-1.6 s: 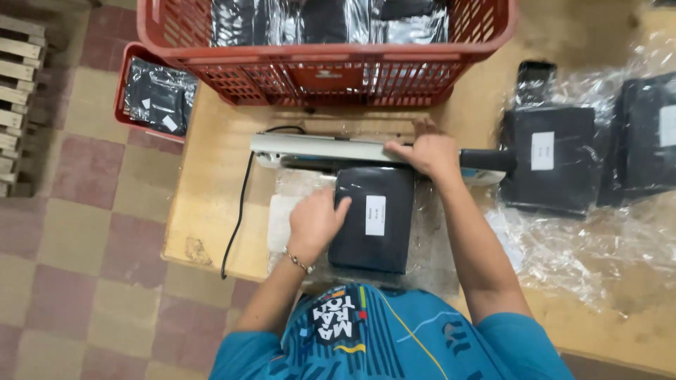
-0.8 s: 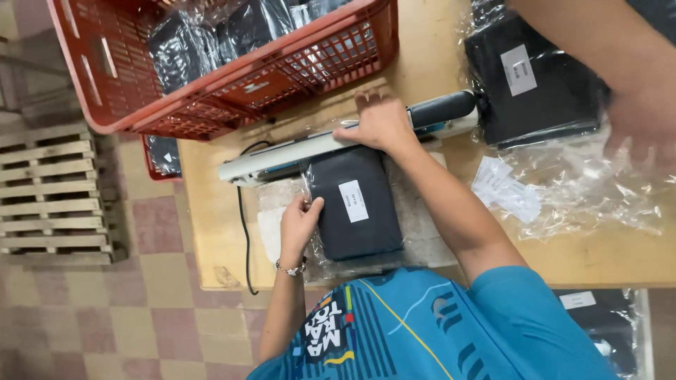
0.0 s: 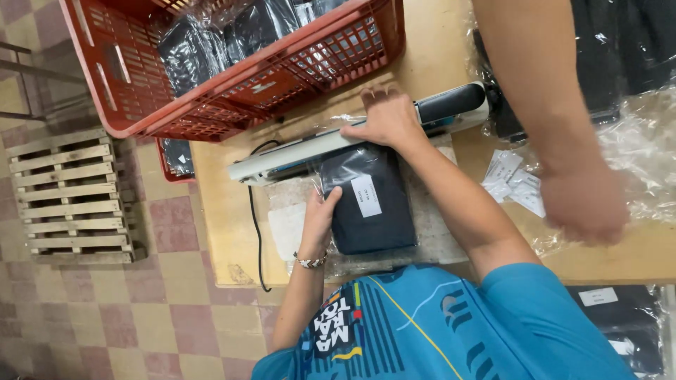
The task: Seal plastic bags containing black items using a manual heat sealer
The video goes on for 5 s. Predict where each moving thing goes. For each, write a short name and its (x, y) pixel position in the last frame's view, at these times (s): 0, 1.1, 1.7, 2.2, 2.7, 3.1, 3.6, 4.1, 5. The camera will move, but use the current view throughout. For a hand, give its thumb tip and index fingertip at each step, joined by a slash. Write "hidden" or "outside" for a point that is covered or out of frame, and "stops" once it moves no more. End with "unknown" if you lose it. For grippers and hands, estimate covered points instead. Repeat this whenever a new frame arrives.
heat sealer arm with black handle: (359, 134) (356, 135) (355, 136) (354, 136) (351, 137) (348, 135) (322, 149) stops
bagged black item with white label: (368, 201) (369, 202) (368, 202) (368, 201) (368, 200) (366, 201) (351, 225) (340, 251) (332, 238)
clear plastic offcut strip: hidden hidden hidden hidden hidden hidden hidden (331, 180) (390, 166)
left hand: (339, 187)/(335, 184) (340, 189)/(334, 188) (338, 188)/(331, 190) (340, 189)/(333, 189) (341, 188)/(332, 187) (341, 189)/(333, 186) (329, 224)/(316, 205) (319, 240)/(313, 221) (388, 247)/(386, 216)
right hand: (340, 129)/(366, 97) (342, 131)/(369, 102) (342, 131)/(369, 102) (343, 130)/(366, 98) (342, 131)/(365, 98) (344, 128)/(367, 98) (323, 178)/(327, 162) (342, 172)/(350, 180) (394, 169)/(403, 165)

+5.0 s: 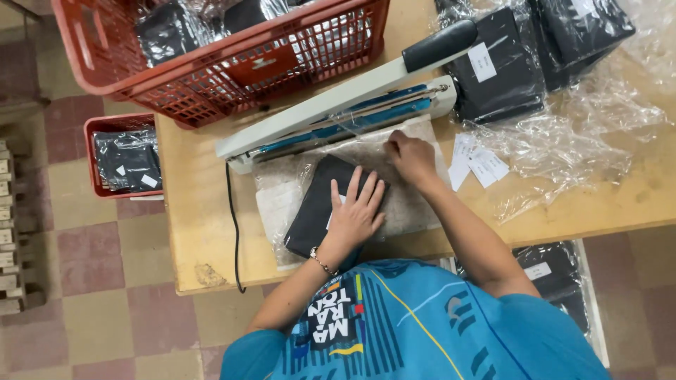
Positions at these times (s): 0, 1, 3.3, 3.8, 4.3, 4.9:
bagged black item with white label: (330, 209) (358, 220) hidden hidden hidden hidden
bagged black item with white label: (581, 23) (581, 23) (563, 7) (564, 8) outside (431, 191)
clear plastic offcut strip: (380, 142) (566, 130) hidden hidden hidden hidden
left hand: (384, 214)/(383, 182) (335, 172)/(336, 175) unknown
right hand: (385, 145)/(391, 143) (532, 124)/(570, 106) (587, 18)/(613, 7) (579, 16)/(611, 5) outside (469, 172)/(469, 157)

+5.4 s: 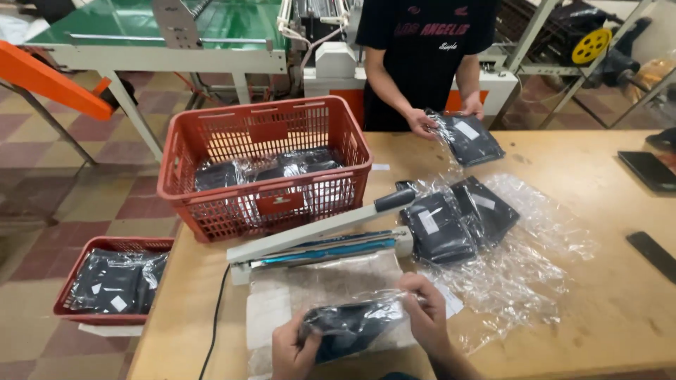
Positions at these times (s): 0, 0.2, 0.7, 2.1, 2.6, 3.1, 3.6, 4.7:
heat sealer arm with black handle: (322, 226) (322, 226) (322, 226) (322, 226) (322, 226) (322, 226) (340, 224) (332, 244)
bagged black item with white label: (351, 327) (340, 338) (337, 332) (342, 329) (343, 323) (336, 312) stops
left hand: (318, 328)/(321, 313) (309, 332)/(317, 314) (289, 269)/(295, 271) (314, 284)/(317, 283) (302, 268)/(296, 269) (297, 264)/(291, 271) (286, 237)/(285, 242) (305, 248)/(302, 248)
right hand: (404, 293)/(400, 297) (372, 289)/(373, 293) (359, 253)/(360, 247) (374, 266)/(374, 261) (366, 248)/(367, 247) (364, 240)/(369, 242) (361, 229)/(363, 226) (335, 231)/(354, 234)

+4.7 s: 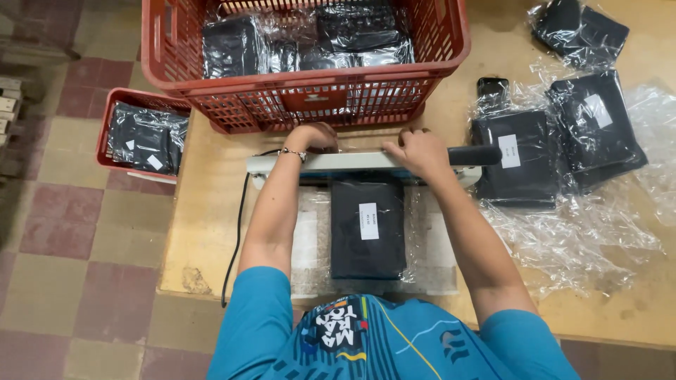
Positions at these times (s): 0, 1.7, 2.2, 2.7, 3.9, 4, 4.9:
heat sealer arm with black handle: (375, 160) (358, 161) (359, 162) (361, 162) (368, 163) stops
bagged black item with white label: (368, 226) hidden hidden (366, 209) (375, 221) stops
right hand: (382, 144)/(405, 147) (375, 150)/(401, 166) (377, 150)/(403, 164) (377, 152)/(405, 168) (376, 155)/(392, 140) (378, 155)/(393, 141) (380, 158)/(394, 141)

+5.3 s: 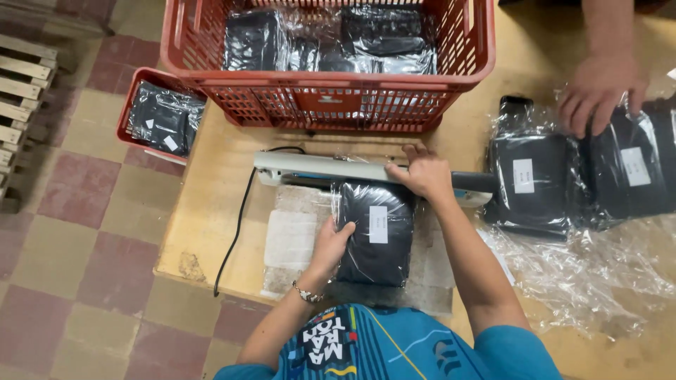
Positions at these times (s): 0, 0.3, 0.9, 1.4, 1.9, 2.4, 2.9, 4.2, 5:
heat sealer arm with black handle: (375, 171) (373, 171) (374, 170) (375, 168) (393, 166) stops
bagged black item with white label: (376, 231) (376, 230) (376, 229) (376, 228) (380, 223) (392, 244) (399, 268) (396, 265) (383, 262)
clear plastic offcut strip: hidden hidden hidden hidden hidden hidden (349, 238) (258, 213) (557, 275)
left hand: (353, 222)/(350, 215) (355, 217)/(352, 212) (356, 217)/(350, 212) (355, 216)/(351, 214) (357, 227)/(353, 213) (375, 240)/(373, 229) (354, 235)/(357, 234) (251, 195)/(249, 205) (326, 266)/(306, 280)
right hand: (387, 166)/(404, 151) (386, 166)/(404, 151) (385, 167)/(403, 149) (384, 164)/(405, 146) (409, 218)/(430, 212) (404, 234)/(417, 220) (401, 256)/(396, 236) (339, 244)/(350, 209) (592, 275)/(583, 264)

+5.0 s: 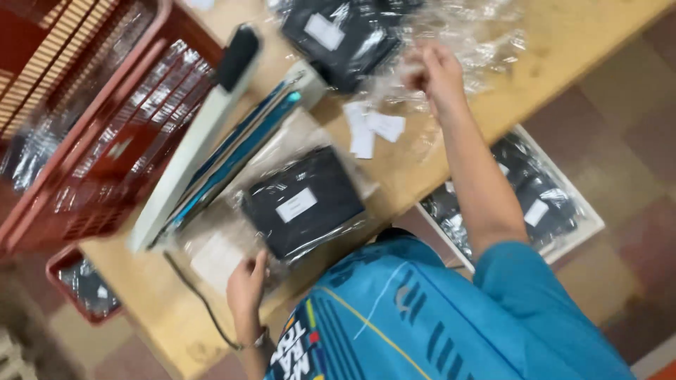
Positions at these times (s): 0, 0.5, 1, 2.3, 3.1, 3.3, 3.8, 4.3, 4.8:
bagged black item with white label: (304, 203) (325, 190) (450, 245) hidden hidden hidden hidden hidden hidden
bagged black item with white label: outside outside outside outside (320, 219) (300, 243) (291, 241) (292, 235) (285, 231)
left hand: (264, 251)/(266, 274) (289, 238)/(293, 263) (456, 249)/(439, 248) (304, 182)/(301, 191) (290, 226)/(282, 216) (261, 250)/(256, 236) (199, 199)/(199, 197) (213, 196)/(211, 197) (213, 216)/(208, 218)
right hand: (427, 47)/(418, 46) (365, 185)/(361, 133) (475, 253)/(475, 232) outside (353, 191)/(346, 176) (326, 203)/(315, 184) (268, 155)/(262, 155) (265, 147)/(259, 147) (262, 139)/(255, 138)

